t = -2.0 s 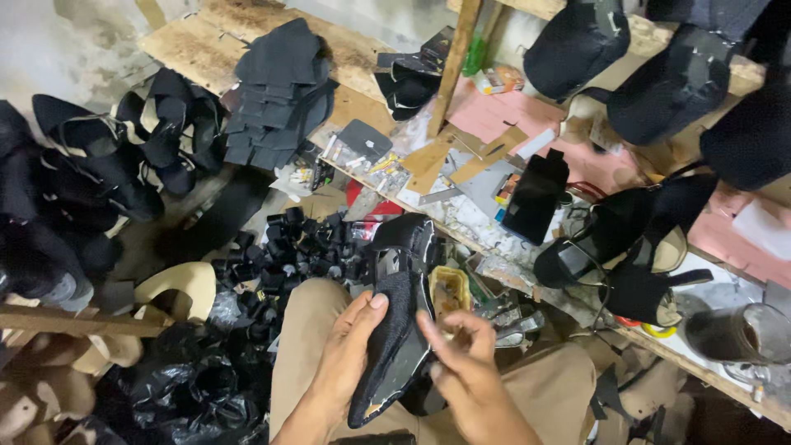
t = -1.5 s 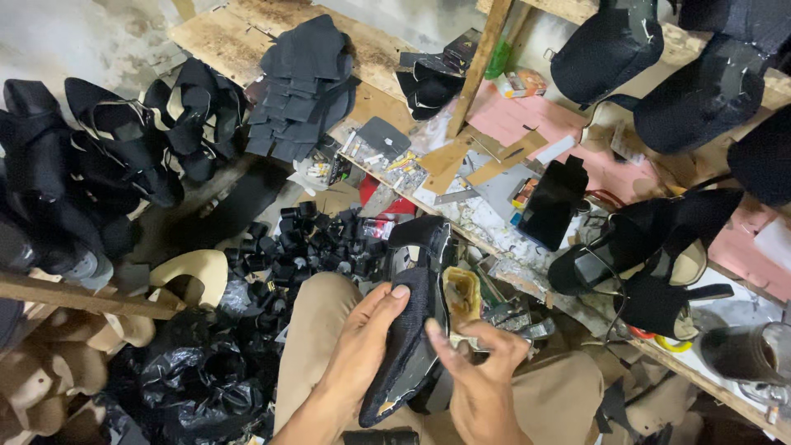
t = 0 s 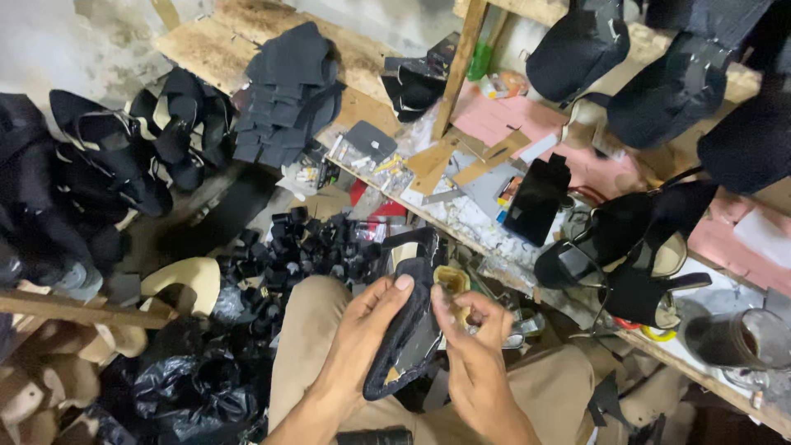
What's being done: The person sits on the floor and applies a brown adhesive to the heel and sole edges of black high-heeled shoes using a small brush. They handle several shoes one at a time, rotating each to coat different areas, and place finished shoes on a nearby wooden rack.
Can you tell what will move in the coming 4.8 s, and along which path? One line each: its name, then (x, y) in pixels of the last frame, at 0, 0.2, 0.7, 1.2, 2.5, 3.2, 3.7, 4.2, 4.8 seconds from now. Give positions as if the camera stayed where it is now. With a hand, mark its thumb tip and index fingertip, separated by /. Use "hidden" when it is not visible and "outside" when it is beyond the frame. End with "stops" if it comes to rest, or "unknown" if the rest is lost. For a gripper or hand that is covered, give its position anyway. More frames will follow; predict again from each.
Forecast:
black pointed-toe strap shoe: (405, 315) (399, 311) (403, 316) (404, 314) (382, 256) (410, 278) (425, 297) (432, 321) (416, 336)
left hand: (402, 283)/(411, 305) (399, 279)/(410, 296) (403, 279)/(412, 298) (396, 270)/(403, 282) (362, 262)/(373, 250) (397, 307)/(412, 281) (412, 309)/(430, 282) (431, 290)/(425, 307) (431, 279)/(421, 313)
right hand: (447, 338)/(433, 300) (446, 350)/(402, 343) (425, 371)/(392, 367) (423, 372)/(379, 379) (463, 310)/(474, 277) (443, 359)/(445, 310) (466, 327)/(455, 292) (507, 302)/(482, 289) (464, 345)/(430, 343)

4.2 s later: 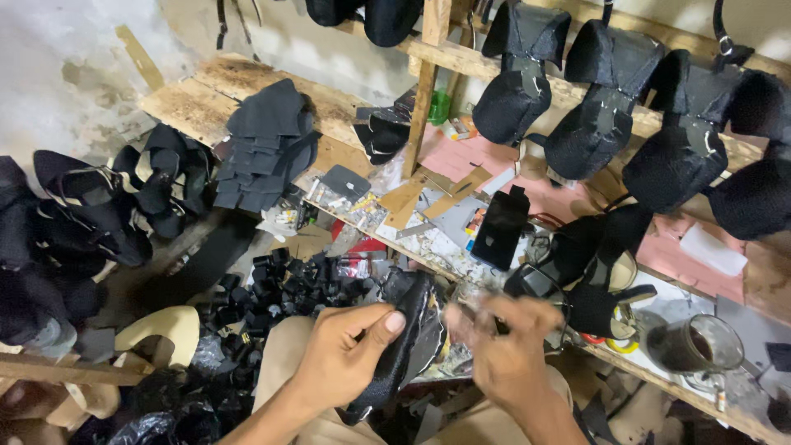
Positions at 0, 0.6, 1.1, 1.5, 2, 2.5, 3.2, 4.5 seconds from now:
black pointed-toe strap shoe: (402, 346) (390, 363) (385, 361) (386, 331) (364, 330) (361, 340) (370, 372) (376, 376)
left hand: (399, 317)/(395, 333) (400, 307)/(394, 340) (390, 301)/(408, 323) (362, 276)/(379, 287) (328, 310)/(353, 290) (345, 322)/(368, 321) (372, 330)/(393, 342) (373, 342)/(393, 362)
right hand: (471, 323)/(445, 311) (433, 367)/(400, 367) (429, 377)/(387, 376) (375, 365)/(448, 275) (421, 345)/(432, 326) (448, 330)/(427, 334) (437, 366)/(399, 348) (444, 358)/(402, 342)

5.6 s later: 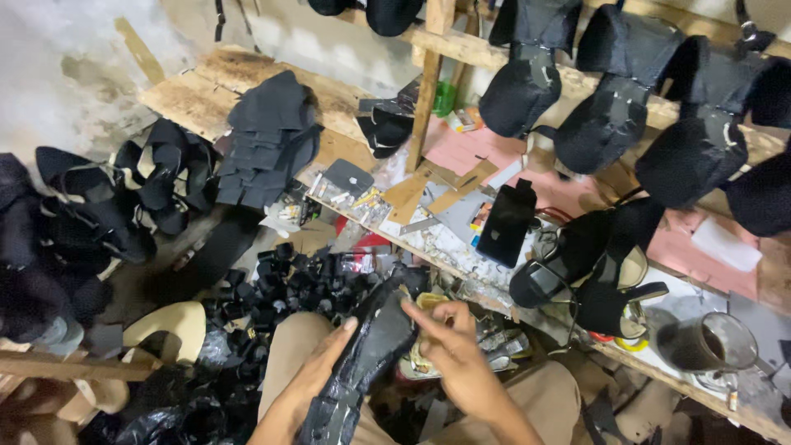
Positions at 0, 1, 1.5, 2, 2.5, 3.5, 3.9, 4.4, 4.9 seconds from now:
black pointed-toe strap shoe: (368, 356) (369, 311) outside hidden outside outside outside outside hidden
black pointed-toe strap shoe: (622, 268) (622, 268) (622, 268) hidden hidden (612, 280) (586, 274) (570, 289) (462, 351)
left hand: (348, 321)/(368, 333) (335, 275)/(350, 267) outside outside outside (606, 347)/(615, 279) (571, 331)/(566, 284) (519, 310)/(526, 272) (451, 427)/(448, 372)
right hand: (430, 355)/(413, 316) (391, 378)/(471, 303) unknown

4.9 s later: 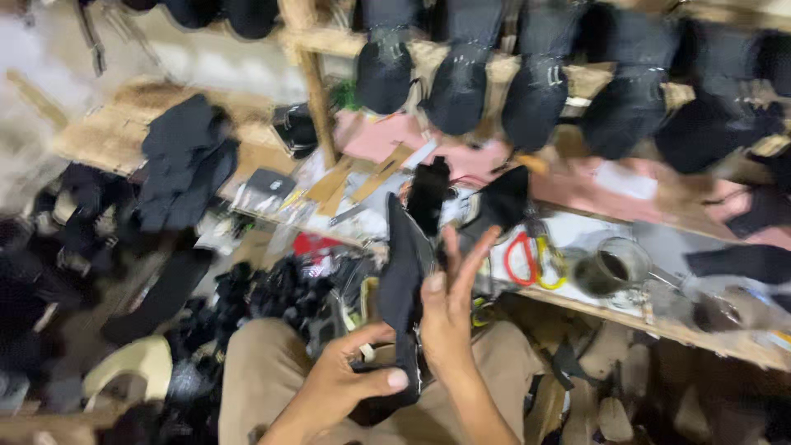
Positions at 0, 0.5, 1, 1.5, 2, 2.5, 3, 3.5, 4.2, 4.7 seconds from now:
black pointed-toe strap shoe: (400, 309) (297, 334) (318, 309) (340, 299) (339, 309) (327, 352) (300, 322) (308, 338) (312, 356) (317, 396)
left hand: (401, 380)/(398, 334) (288, 377)/(304, 352) (298, 349)/(319, 337) (322, 347)/(338, 333) (315, 336)/(339, 332) (310, 338)/(330, 343) (247, 305)/(274, 284) (287, 319)/(299, 301) (319, 281)/(326, 292) (325, 301)/(338, 308)
right hand: (430, 276)/(497, 236) (372, 343)/(397, 324) (403, 322)/(405, 341) (388, 363)/(353, 329) (379, 362)/(347, 361) (364, 383)/(349, 361) (344, 367)/(364, 292) (369, 342)/(334, 312) (380, 326)/(339, 312) (399, 336)/(415, 329)

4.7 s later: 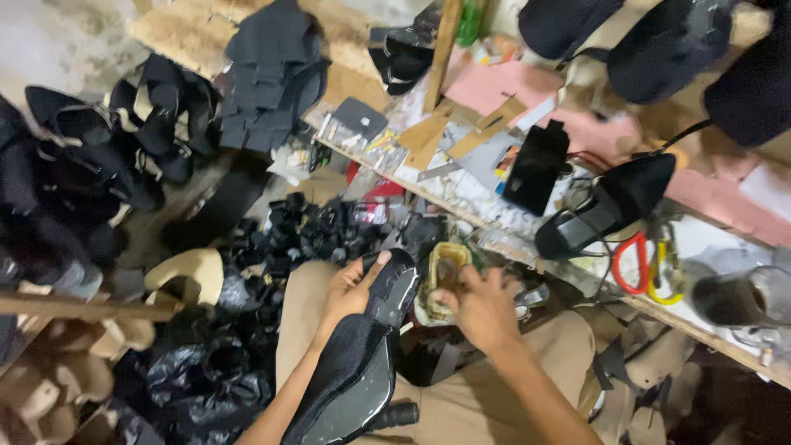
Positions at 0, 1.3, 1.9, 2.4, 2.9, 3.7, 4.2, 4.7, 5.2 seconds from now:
black pointed-toe strap shoe: (365, 352) (380, 345) (376, 348) (376, 344) (401, 287) (360, 299) (406, 300) (407, 300) (398, 300)
left hand: (383, 259)/(394, 267) (394, 265)/(404, 273) (398, 279)/(410, 286) (395, 269)/(411, 280) (358, 257)/(332, 235) (339, 301)/(368, 291) (386, 327)/(407, 281) (385, 324)/(411, 275) (374, 314)/(404, 267)
right hand: (446, 307)/(462, 303) (442, 343)/(403, 326) (448, 344)/(412, 317) (443, 345)/(398, 326) (411, 353)/(485, 265) (441, 297)/(466, 299) (454, 336)/(428, 284) (451, 337)/(429, 305) (437, 361)/(412, 352)

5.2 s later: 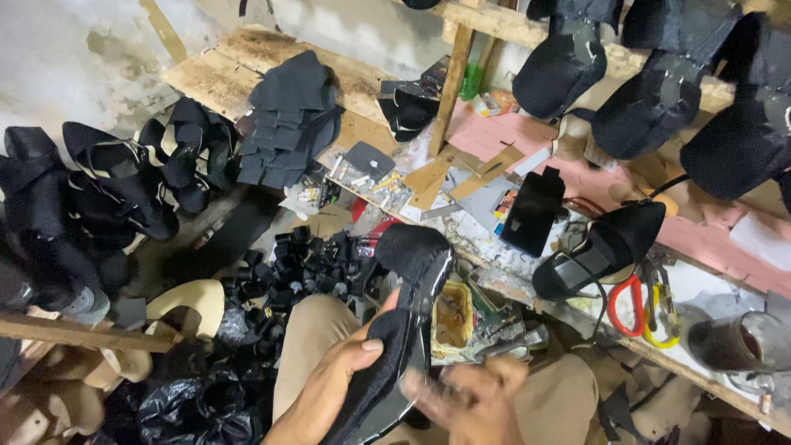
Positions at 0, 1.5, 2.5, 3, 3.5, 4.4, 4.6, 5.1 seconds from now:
black pointed-toe strap shoe: (395, 334) (367, 336) (397, 334) (398, 336) (404, 331) (399, 317) (373, 300) (376, 326)
left hand: (372, 347)/(402, 302) (348, 304)/(377, 322) (389, 302)/(412, 312) (401, 297)/(419, 320) (391, 298)/(411, 308) (402, 339)/(401, 299) (362, 315)/(383, 310) (385, 339)/(391, 297)
right hand: (432, 397)/(408, 385) (438, 336)/(449, 297) (437, 370)/(409, 348) (444, 365)/(418, 342) (416, 390)/(393, 379) (443, 332)/(486, 262) (468, 318)/(496, 258) (450, 333)/(460, 331)

